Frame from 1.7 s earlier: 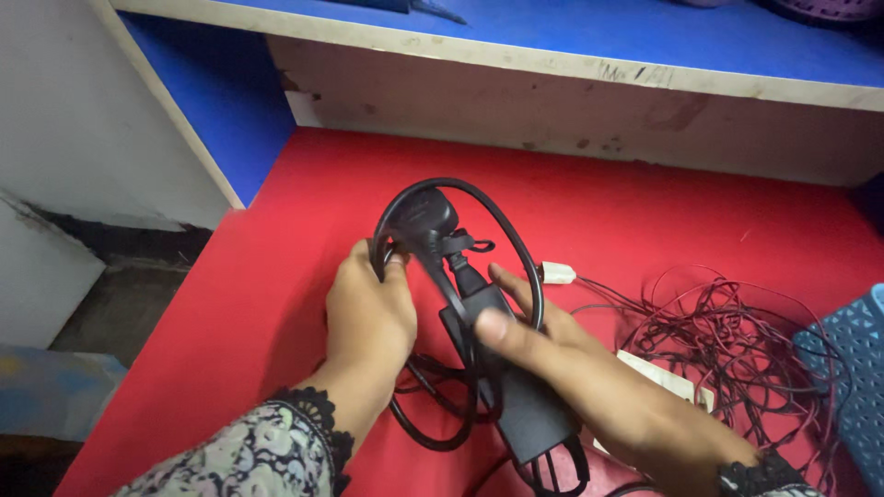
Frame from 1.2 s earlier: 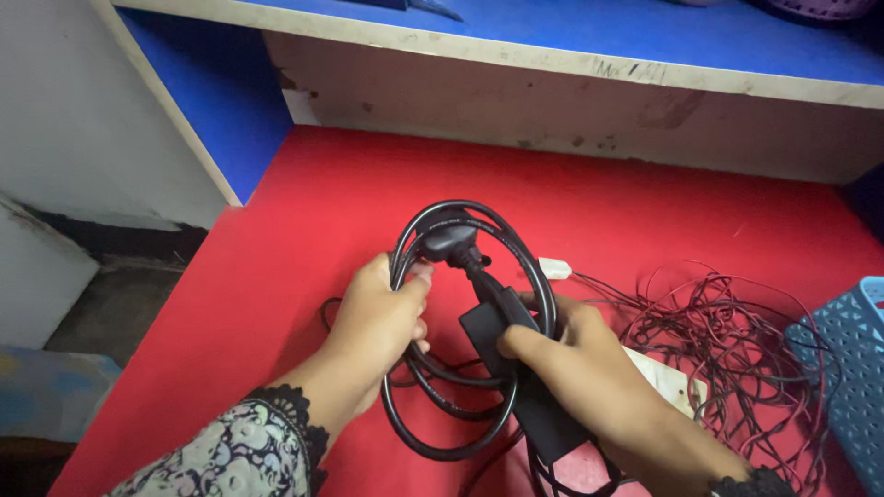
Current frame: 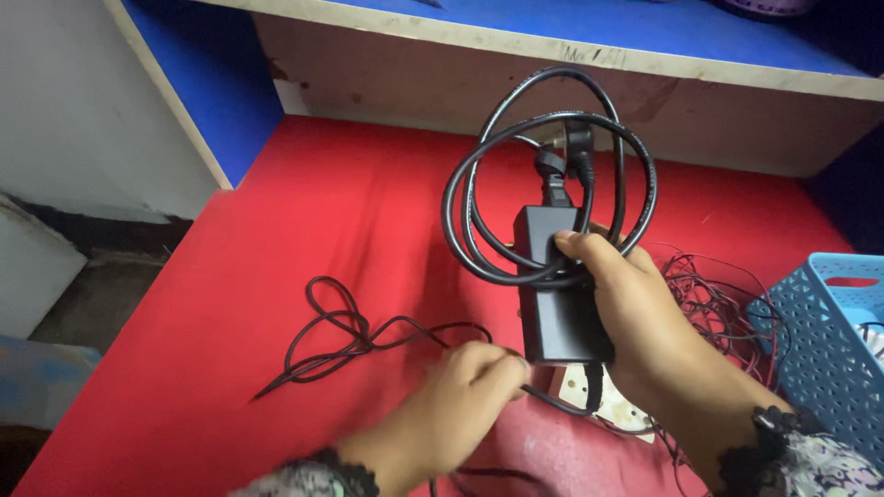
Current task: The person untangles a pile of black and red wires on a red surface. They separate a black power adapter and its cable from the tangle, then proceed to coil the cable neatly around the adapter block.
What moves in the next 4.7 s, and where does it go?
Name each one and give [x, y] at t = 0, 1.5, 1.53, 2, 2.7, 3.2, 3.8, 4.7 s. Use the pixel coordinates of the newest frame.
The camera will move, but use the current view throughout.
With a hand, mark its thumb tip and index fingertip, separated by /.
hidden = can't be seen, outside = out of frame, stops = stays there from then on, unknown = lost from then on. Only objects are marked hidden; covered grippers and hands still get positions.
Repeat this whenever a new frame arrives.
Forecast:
black power adapter with cable: [559, 284] [570, 378] [568, 380] [555, 390] [587, 380] [573, 377] [574, 385] [583, 367]
left hand: [529, 360]/[521, 386] [468, 191]/[465, 208] [473, 188]/[470, 205] [527, 194]/[505, 203] [544, 200]/[554, 186] [544, 269]/[541, 250] [565, 308]/[571, 280] [606, 326]/[574, 303]
right hand: [565, 238]/[550, 256] [562, 343]/[549, 296] [559, 345]/[545, 298] [543, 373]/[541, 346] [561, 342]/[558, 344] [568, 321]/[554, 315] [577, 293]/[540, 321] [608, 285]/[583, 291]

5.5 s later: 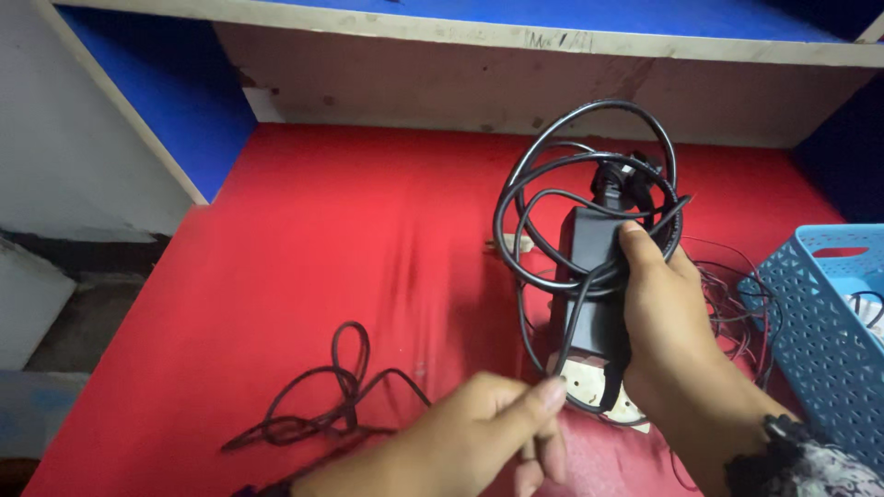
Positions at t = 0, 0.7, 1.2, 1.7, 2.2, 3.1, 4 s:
black power adapter with cable: [594, 283] [571, 274] [562, 304] [556, 360] [566, 397] [582, 423] [570, 413]
left hand: [554, 381]/[556, 466] [529, 379]/[516, 383] [501, 362]/[501, 366] [520, 334]/[512, 330] [497, 320]/[486, 311] [495, 267]/[479, 288] [576, 361]/[479, 269]
right hand: [628, 228]/[607, 231] [599, 208]/[561, 235] [586, 223]/[530, 266] [569, 281]/[523, 323] [568, 325]/[558, 355] [581, 358]/[568, 341] [583, 350]/[565, 334]

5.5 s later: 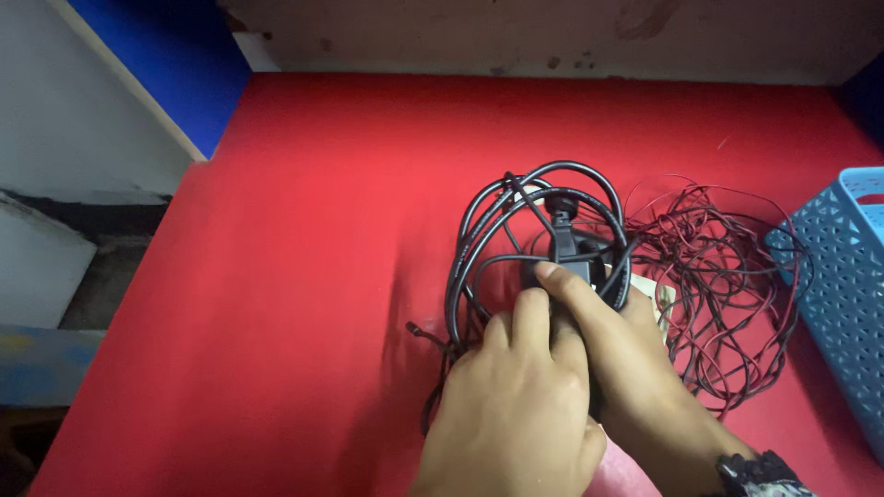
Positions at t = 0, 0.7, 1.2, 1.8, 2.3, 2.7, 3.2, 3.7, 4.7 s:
black power adapter with cable: [566, 324] [555, 322] [565, 314] [579, 282] [587, 280] [597, 277] [589, 278] [590, 282] [588, 288]
left hand: [576, 420]/[555, 316] [550, 339]/[504, 307] [550, 330]/[507, 313] [502, 354]/[495, 341] [503, 339]/[498, 326] [473, 329]/[480, 311] [461, 313]/[459, 306] [398, 276]/[404, 281] [428, 229]/[432, 259]
right hand: [551, 268]/[552, 299] [543, 262]/[554, 270] [559, 252]/[565, 264] [589, 217]/[589, 233] [599, 215]/[588, 232] [609, 210]/[594, 224] [599, 215]/[591, 229] [599, 218]/[593, 225] [593, 228]/[596, 236]

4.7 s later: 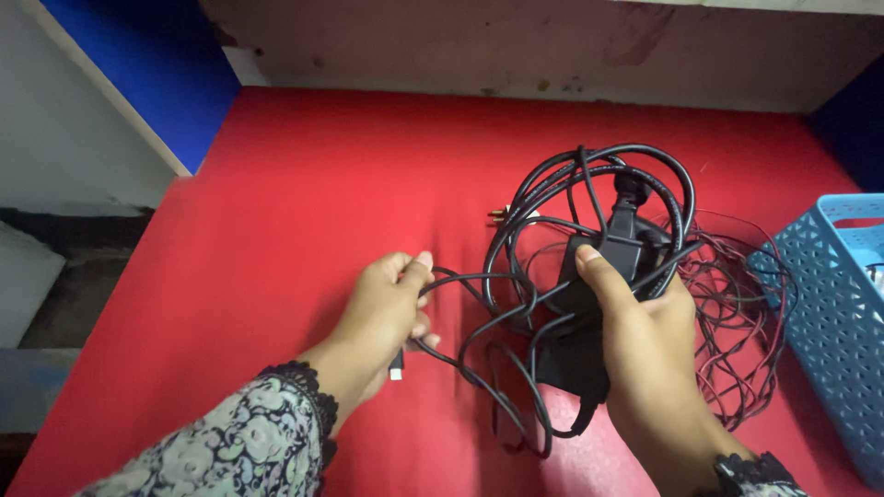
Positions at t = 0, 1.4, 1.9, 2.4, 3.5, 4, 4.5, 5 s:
black power adapter with cable: [583, 315] [582, 319] [571, 322] [569, 329] [560, 325] [562, 316] [549, 310] [555, 313]
left hand: [426, 251]/[429, 281] [444, 285]/[437, 304] [519, 316]/[492, 316] [451, 256]/[409, 307] [450, 362]/[452, 361] [435, 331]/[457, 342] [449, 346]/[457, 353] [391, 251]/[418, 266]
right hand: [589, 256]/[591, 263] [584, 256]/[591, 263] [571, 262]/[582, 270] [568, 266]/[579, 271] [565, 266]/[578, 274] [564, 256]/[575, 263] [551, 249]/[566, 251] [556, 252]/[569, 255]

